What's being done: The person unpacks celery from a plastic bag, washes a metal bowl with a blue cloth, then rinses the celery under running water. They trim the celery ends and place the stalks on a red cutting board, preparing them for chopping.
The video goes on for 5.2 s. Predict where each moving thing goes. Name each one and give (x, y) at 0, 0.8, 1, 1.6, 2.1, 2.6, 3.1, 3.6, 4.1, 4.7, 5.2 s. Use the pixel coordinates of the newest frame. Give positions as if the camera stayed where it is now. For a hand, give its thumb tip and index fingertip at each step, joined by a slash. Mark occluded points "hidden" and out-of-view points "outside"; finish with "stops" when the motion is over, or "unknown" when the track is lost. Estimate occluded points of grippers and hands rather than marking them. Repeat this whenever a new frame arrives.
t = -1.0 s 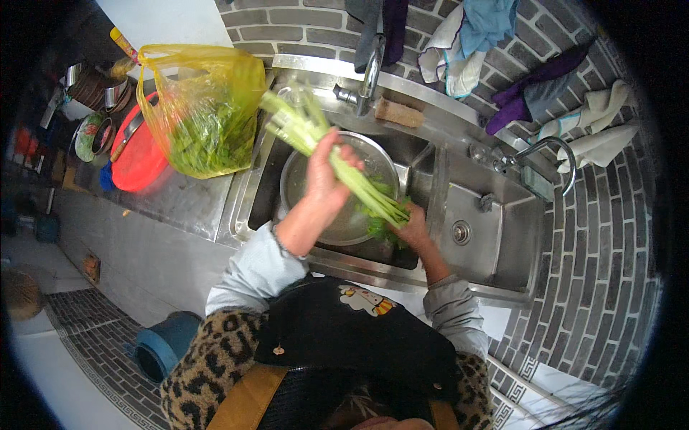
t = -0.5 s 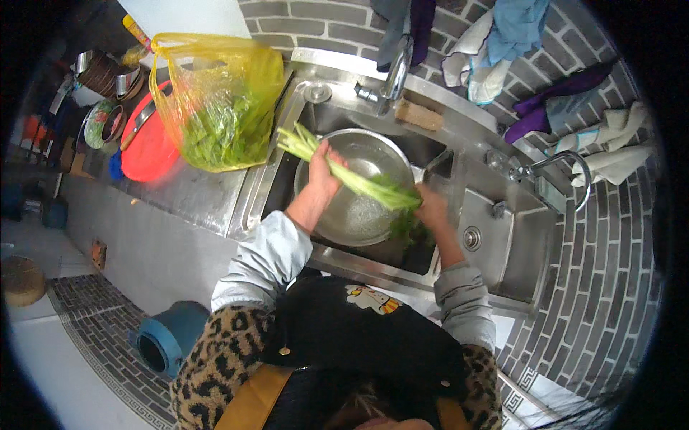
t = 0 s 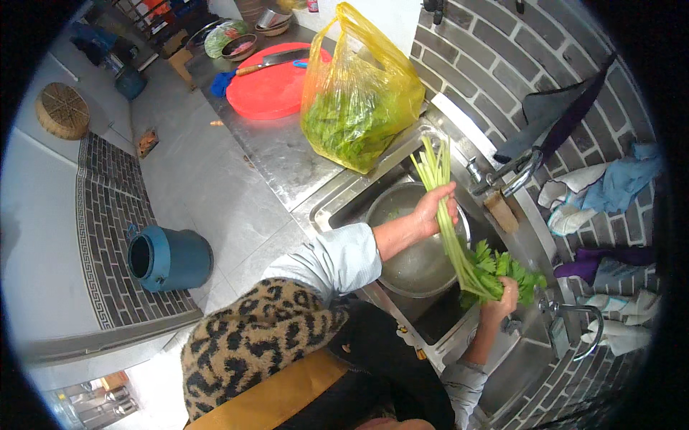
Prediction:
bunch of celery: (456, 249) (350, 207) (194, 169) (104, 136) (126, 80) (156, 32) (174, 26) (171, 24) (162, 36) (190, 23) (208, 26)
cleaver with wooden handle: (280, 58) (280, 58) (280, 58) (280, 58) (282, 61) (285, 63) (288, 80) stops
blue cleaning cloth: (222, 84) (222, 84) (222, 84) (222, 84) (222, 84) (222, 84) (222, 84) (222, 84) (211, 80) (177, 51) (177, 51)
left hand: (448, 190)/(445, 200) (314, 152)/(320, 161) (151, 130)/(157, 136) (95, 118)/(98, 119) (131, 58)/(130, 64) (164, 26)/(160, 30) (177, 28)/(177, 26) (176, 25)/(172, 23) (165, 38)/(161, 35) (190, 27)/(190, 22) (208, 30)/(213, 23)
right hand: (487, 283)/(494, 277) (422, 262)/(429, 253) (279, 199)/(268, 176) (284, 86)/(290, 78) (273, 72)/(281, 69) (265, 83)/(277, 84) (287, 107)/(289, 103) (271, 95)/(272, 82) (215, 95)/(213, 84) (310, 71)/(318, 66) (330, 75)/(339, 78)

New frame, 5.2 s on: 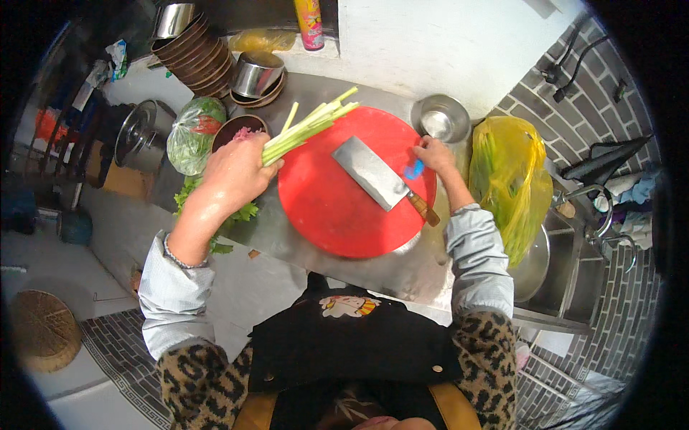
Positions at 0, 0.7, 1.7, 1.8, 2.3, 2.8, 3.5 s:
bunch of celery: (267, 154) (296, 159) (312, 214) (314, 214) (294, 206) (306, 166) (314, 191)
cleaver with wooden handle: (378, 178) (387, 186) (373, 200) (369, 197) (367, 188) (435, 203) (395, 194)
left hand: (276, 163)/(269, 144) (340, 157)/(325, 147) (341, 217)/(337, 211) (340, 214)/(338, 209) (329, 210)/(326, 198) (370, 137)/(358, 130) (364, 217)/(367, 175)
right hand: (416, 150)/(421, 148) (421, 224)/(423, 213) (408, 244)/(414, 234) (403, 241)/(410, 231) (394, 235)/(400, 226) (439, 258)/(446, 247) (406, 241)/(415, 233)

